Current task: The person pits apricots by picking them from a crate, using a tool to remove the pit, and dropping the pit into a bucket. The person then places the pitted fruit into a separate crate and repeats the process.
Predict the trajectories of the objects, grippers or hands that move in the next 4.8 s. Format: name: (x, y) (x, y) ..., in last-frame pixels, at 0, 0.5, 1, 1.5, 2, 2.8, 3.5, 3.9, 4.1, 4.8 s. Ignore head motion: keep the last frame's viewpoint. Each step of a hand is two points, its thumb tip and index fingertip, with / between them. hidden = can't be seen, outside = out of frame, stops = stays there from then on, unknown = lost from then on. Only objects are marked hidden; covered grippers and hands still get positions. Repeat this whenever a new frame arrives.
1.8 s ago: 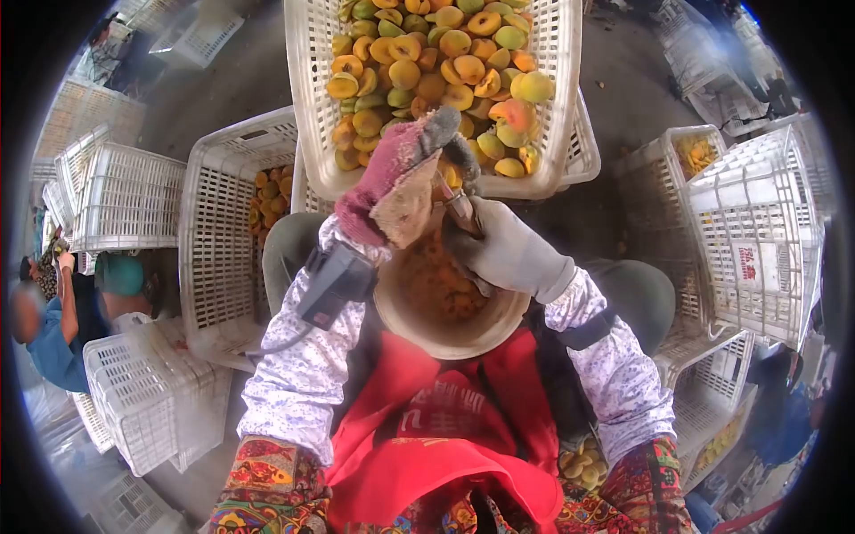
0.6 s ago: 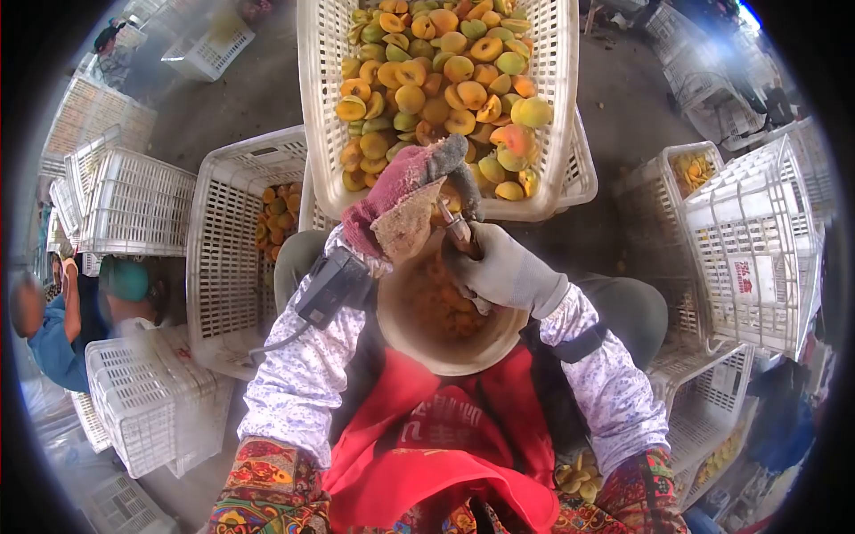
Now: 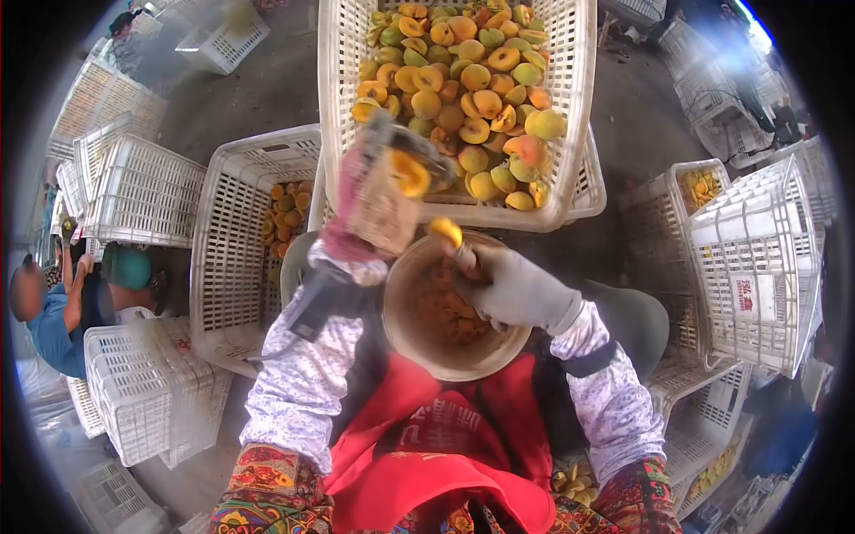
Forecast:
metal loop pitting tool: (461, 254) (476, 298) (499, 230) (469, 210) (455, 219) (466, 259) (486, 272) (497, 237) (481, 224) (463, 230)
orange apricot half: hidden hidden (422, 157) (447, 191) (441, 194) (429, 196) hidden hidden hidden hidden
yellow-green apricot half: hidden hidden hidden hidden hidden hidden hidden (420, 159) (456, 197) (454, 208)
left hand: (367, 118)/(406, 136) (350, 183)/(342, 154) (412, 144)/(426, 143) (402, 174)/(430, 186) (415, 151)/(448, 168) (408, 153)/(438, 166) (400, 152)/(383, 129) (414, 152)/(412, 135) (452, 191)/(460, 179) (427, 175)/(448, 188)
right hand: (459, 286)/(462, 283) (485, 314)/(497, 300) (497, 260)/(513, 249) (474, 242)/(487, 217) (462, 250)/(463, 226) (463, 296)/(471, 306) (499, 296)/(513, 283) (498, 264)/(512, 248) (481, 256)/(497, 236) (469, 262)/(474, 233)

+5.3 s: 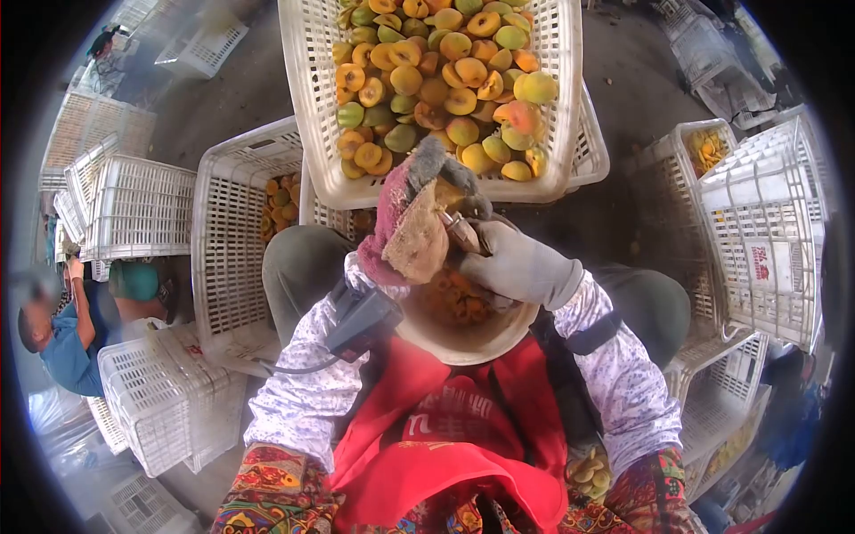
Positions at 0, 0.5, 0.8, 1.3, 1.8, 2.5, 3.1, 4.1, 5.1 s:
metal loop pitting tool: (457, 227) (471, 281) (464, 275) (477, 252) (474, 251) (462, 211) (447, 206) (427, 235) (477, 254)
yellow-green apricot half: (445, 195) (316, 198) hidden hidden hidden hidden hidden hidden hidden
yellow apricot half: hidden hidden hidden hidden hidden (444, 188) (425, 188) (408, 210) hidden
left hand: (429, 150)/(454, 175) (274, 186)/(306, 172) (300, 177)/(296, 144) (360, 159)/(361, 146) (371, 153)/(362, 137) (453, 197)/(461, 165) (384, 159)/(418, 173) (387, 173)/(418, 156) (361, 118)/(359, 107)
right hand: (459, 266)/(456, 256) (479, 305)/(489, 291) (480, 299)/(493, 279) (493, 277)/(505, 260) (491, 277)/(507, 261) (465, 248)/(479, 230) (456, 251)/(464, 216) (428, 270)/(425, 281) (494, 277)/(506, 257)

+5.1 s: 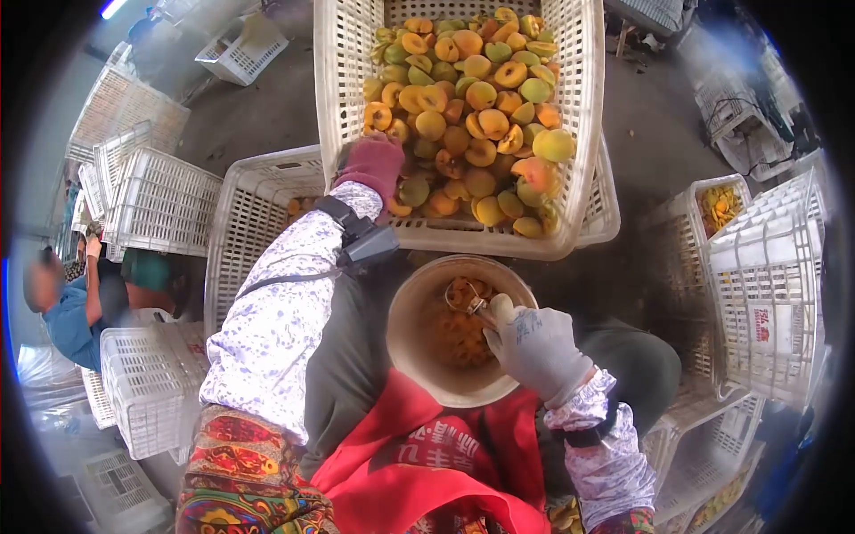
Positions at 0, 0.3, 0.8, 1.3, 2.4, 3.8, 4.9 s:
metal loop pitting tool: (478, 307) (497, 281) (476, 257) (458, 253) (441, 272) (450, 311) (496, 278)
yellow apricot half: hidden hidden (443, 225) (438, 232) (431, 243) (400, 220) hidden
left hand: (385, 158)/(384, 145) (395, 172)/(395, 139) (402, 217)/(437, 192) (380, 231)/(415, 221) (403, 198)/(439, 203) (376, 177)/(399, 185) (448, 165)/(433, 147)
right hand: (491, 330)/(505, 312) (499, 302)/(518, 294) (471, 285)/(488, 266) (463, 290)/(477, 260) (438, 304)/(442, 300) (445, 352)/(453, 354) (508, 308)/(517, 297)

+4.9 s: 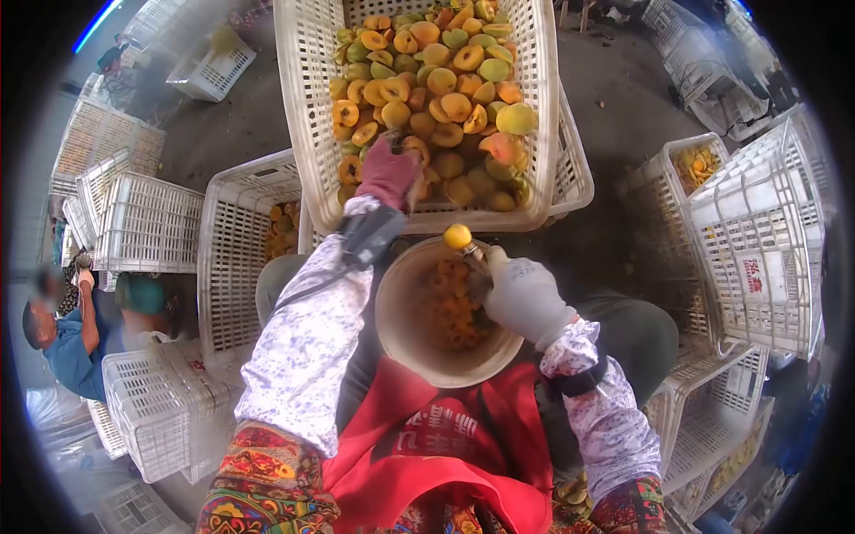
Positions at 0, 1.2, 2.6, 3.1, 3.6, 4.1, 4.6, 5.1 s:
metal loop pitting tool: (473, 252) (444, 262) (425, 278) (460, 318) (465, 293) (471, 237) (445, 231) (456, 234)
orange apricot half: hidden (418, 242) (409, 255) (256, 227) hidden hidden hidden hidden
pale green apricot half: hidden hidden hidden hidden hidden (383, 163) (416, 203) (409, 198)
left hand: (417, 151)/(401, 136) (408, 251)/(413, 226) (387, 217)/(411, 228) (262, 228)/(268, 211) (388, 196)/(394, 165) (380, 175)/(392, 155) (396, 211)/(410, 184) (386, 197)/(406, 171)
right hand: (489, 281)/(496, 269) (457, 286)/(469, 274) (431, 310)/(438, 285) (466, 338)/(481, 325) (479, 313)/(490, 295) (472, 266)/(488, 253) (456, 260)/(461, 230) (456, 259)/(469, 242)

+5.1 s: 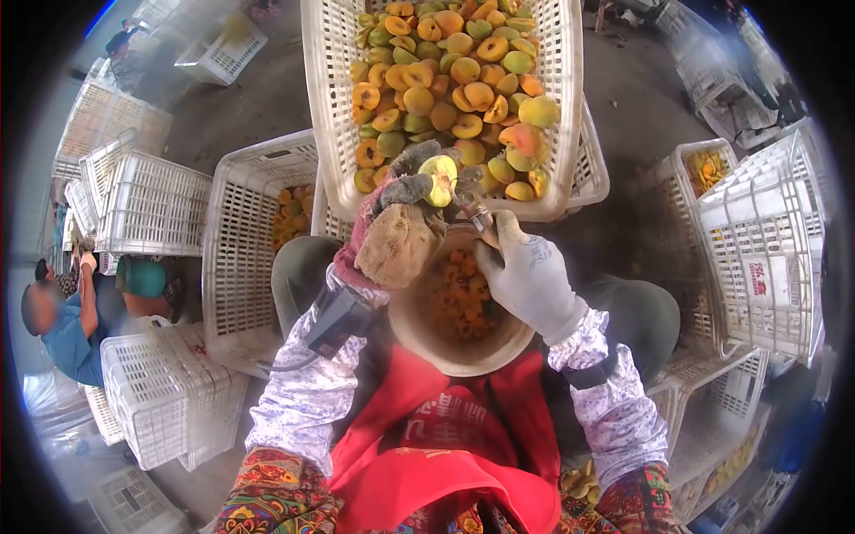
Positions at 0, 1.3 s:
pale green apricot half: (438, 180) (447, 212)
left hand: (416, 178)/(435, 153) (439, 184)/(462, 181)
right hand: (481, 244)/(494, 227) (486, 264)/(492, 222)

